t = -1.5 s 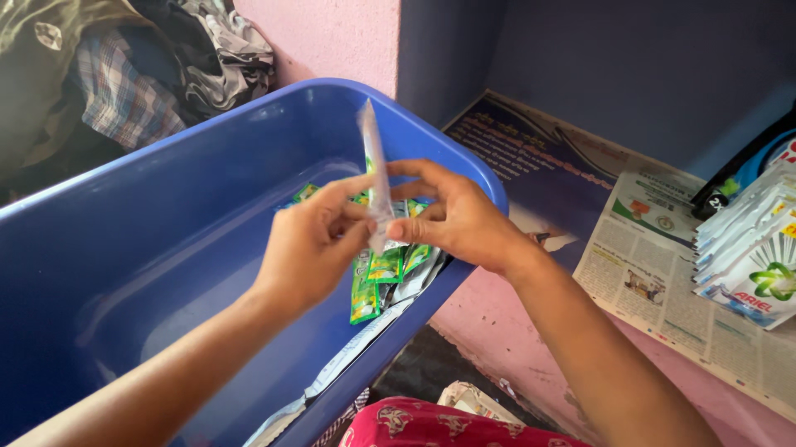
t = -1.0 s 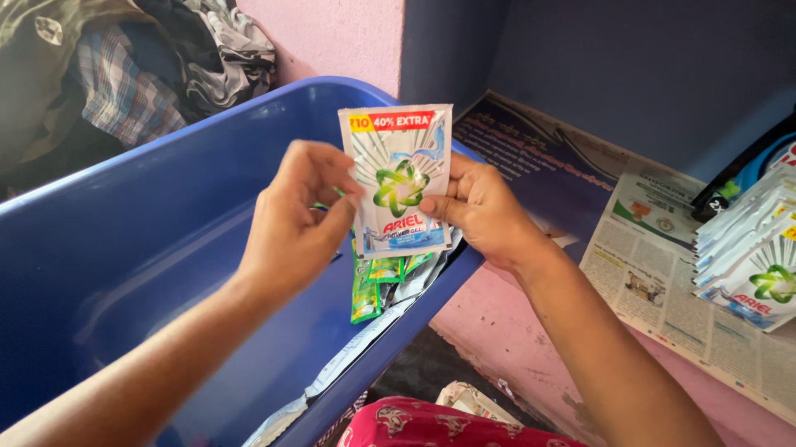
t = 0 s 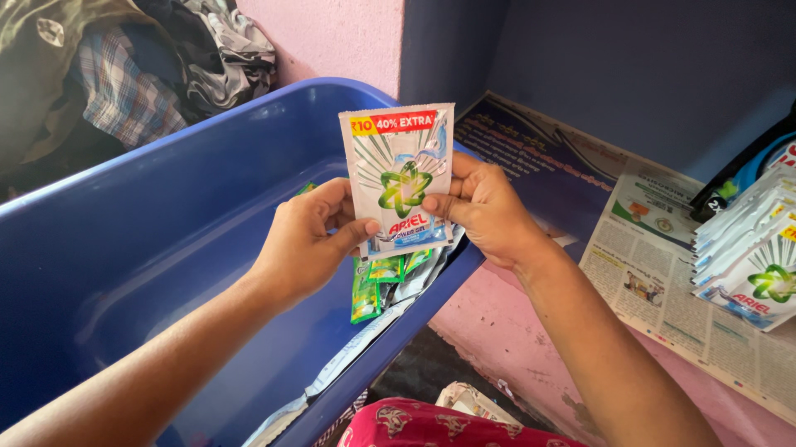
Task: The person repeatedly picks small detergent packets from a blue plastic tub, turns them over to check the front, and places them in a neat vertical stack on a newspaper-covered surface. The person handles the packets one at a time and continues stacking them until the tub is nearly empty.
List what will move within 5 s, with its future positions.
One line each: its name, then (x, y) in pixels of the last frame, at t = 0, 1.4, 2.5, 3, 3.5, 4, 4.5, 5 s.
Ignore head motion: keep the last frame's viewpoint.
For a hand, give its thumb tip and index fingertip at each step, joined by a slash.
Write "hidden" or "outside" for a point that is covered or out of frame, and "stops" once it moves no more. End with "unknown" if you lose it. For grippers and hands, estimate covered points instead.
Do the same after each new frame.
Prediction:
white Ariel detergent sachet: (400, 181) outside outside outside outside outside outside outside
left hand: (376, 225)/(376, 205) outside/(795, 255) (750, 299)/(734, 270) (742, 315)/(748, 258) (741, 318)/(746, 251) (757, 319)/(744, 251) (777, 314)/(737, 242) (778, 314)/(735, 245)
right hand: (419, 203)/(409, 167) outside (794, 325)/outside (787, 337)/outside (784, 338)/outside (780, 339)/outside (778, 335)/outside (773, 333)/outside

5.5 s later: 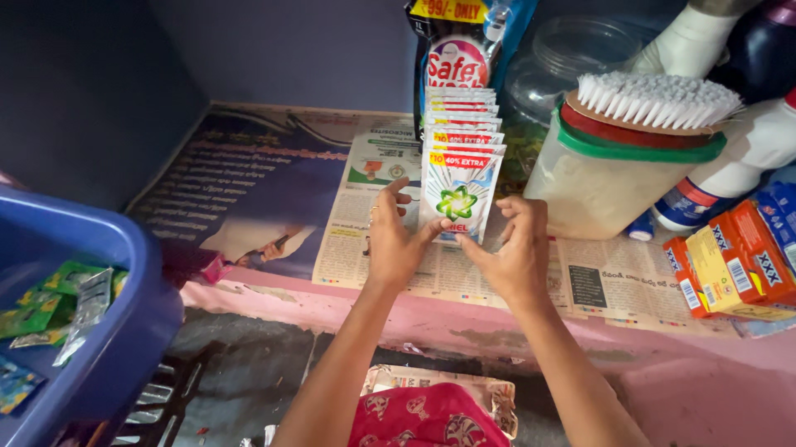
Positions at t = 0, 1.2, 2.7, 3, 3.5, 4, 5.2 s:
white Ariel detergent sachet: hidden (61, 371) (114, 373) (6, 333) (38, 228) (54, 319) (54, 339)
left hand: (451, 224)/(401, 180) outside outside outside outside outside outside
right hand: (461, 238)/(503, 203) (111, 414)/(105, 372) (134, 341)/(93, 362) (19, 320)/(12, 308) (29, 246)/(25, 239) (89, 331)/(83, 306) (63, 352)/(39, 343)

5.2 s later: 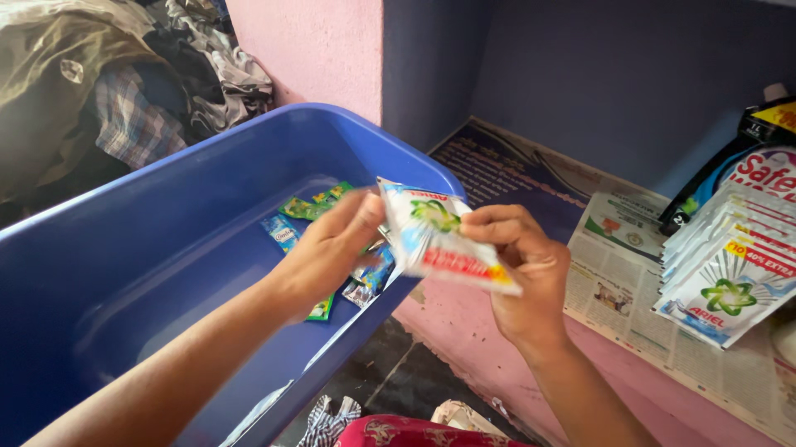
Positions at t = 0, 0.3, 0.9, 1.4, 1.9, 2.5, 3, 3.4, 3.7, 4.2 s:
white Ariel detergent sachet: (443, 236) (419, 235) (441, 273) (465, 214) (445, 229) (487, 220) (720, 240) outside (757, 321) (745, 310)
left hand: (376, 201)/(393, 200) (415, 248)/(424, 226) (421, 275)/(426, 244) (431, 263)/(433, 221) (417, 257)/(430, 237) (444, 233)/(432, 238) (675, 243)/(644, 236) (753, 287)/(742, 285) (716, 312)/(706, 311) (712, 328)/(694, 278)
right hand: (460, 249)/(465, 235) (465, 269)/(448, 257) (464, 278)/(525, 189) (509, 228)/(509, 223) (483, 258)/(477, 246) (517, 259)/(517, 253) (742, 288)/(734, 279) outside (784, 351)/(779, 350) (740, 347)/(770, 338)

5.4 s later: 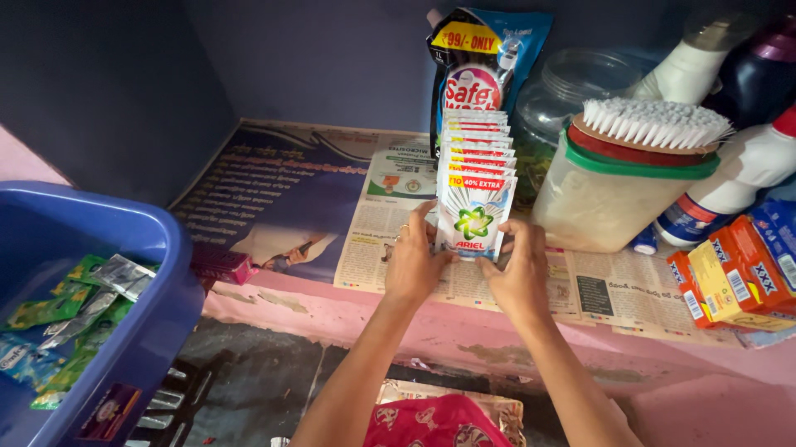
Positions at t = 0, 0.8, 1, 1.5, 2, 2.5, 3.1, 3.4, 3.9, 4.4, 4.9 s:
left hand: (456, 260)/(429, 203) (455, 245)/(431, 192) (456, 245)/(431, 192) (460, 266)/(432, 197) (459, 266)/(431, 196) (457, 253)/(429, 194) (462, 266)/(433, 195) (464, 270)/(431, 194) (431, 225)/(406, 192) (400, 173)/(366, 145) (57, 250)/(34, 189)
right hand: (481, 260)/(504, 226) (478, 246)/(497, 214) (479, 247)/(499, 212) (478, 259)/(502, 221) (470, 261)/(510, 220) (480, 251)/(500, 216) (473, 261)/(501, 211) (469, 262)/(509, 209) (498, 250)/(523, 214) (504, 246)/(529, 215) (469, 232)/(501, 208)

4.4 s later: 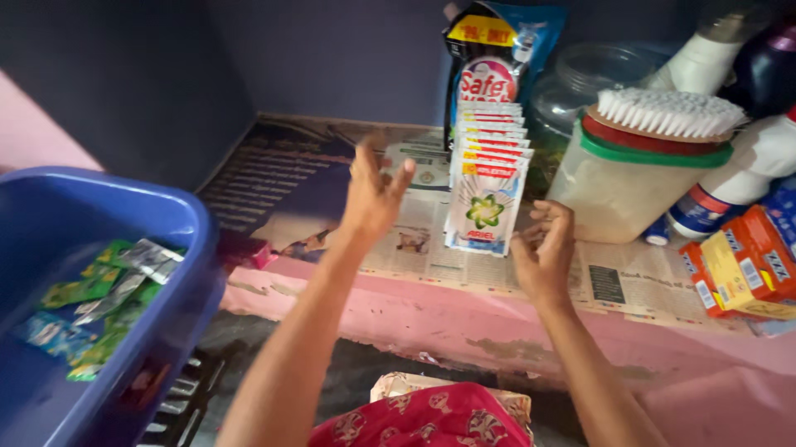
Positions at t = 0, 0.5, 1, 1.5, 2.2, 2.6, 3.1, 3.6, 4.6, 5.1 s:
white Ariel detergent sachet: hidden hidden hidden (143, 389) (73, 401) (6, 333) (42, 310) (153, 285) (109, 248) (148, 249)
left hand: (413, 162)/(379, 135) (90, 235)/(67, 177) outside/(83, 427) outside/(145, 441) (36, 422)/(103, 366) outside outside (53, 384)/(79, 290) (117, 351)/(129, 308) (75, 331)/(63, 281)
right hand: (515, 235)/(540, 203) (481, 220)/(513, 195) (186, 354)/(167, 325) (144, 414)/(119, 358) (134, 406)/(112, 341) (112, 378)/(123, 286) (117, 370)/(163, 284) (229, 242)/(225, 228) (116, 318)/(115, 264) (194, 265)/(175, 249)

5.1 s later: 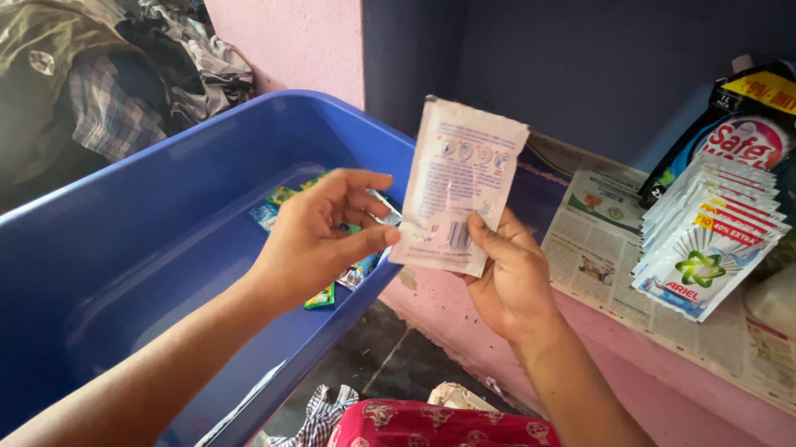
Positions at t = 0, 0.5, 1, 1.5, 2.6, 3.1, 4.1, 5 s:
white Ariel detergent sachet: (458, 189) (442, 206) (457, 186) (461, 196) (719, 291) (709, 282) (729, 283) (727, 281)
left hand: (393, 236)/(389, 190) (399, 247)/(393, 200) (414, 284)/(415, 189) (464, 224)/(480, 212) (672, 309)/(655, 297) (665, 324)/(656, 265) (641, 315)/(643, 237) (647, 234)/(673, 146)
right hand: (477, 217)/(460, 196) (473, 223)/(451, 206) (471, 227)/(442, 203) (489, 254)/(499, 191) (727, 319)/(735, 307) (702, 327)/(765, 301) (707, 324)/(793, 292) (693, 313)/(690, 268)

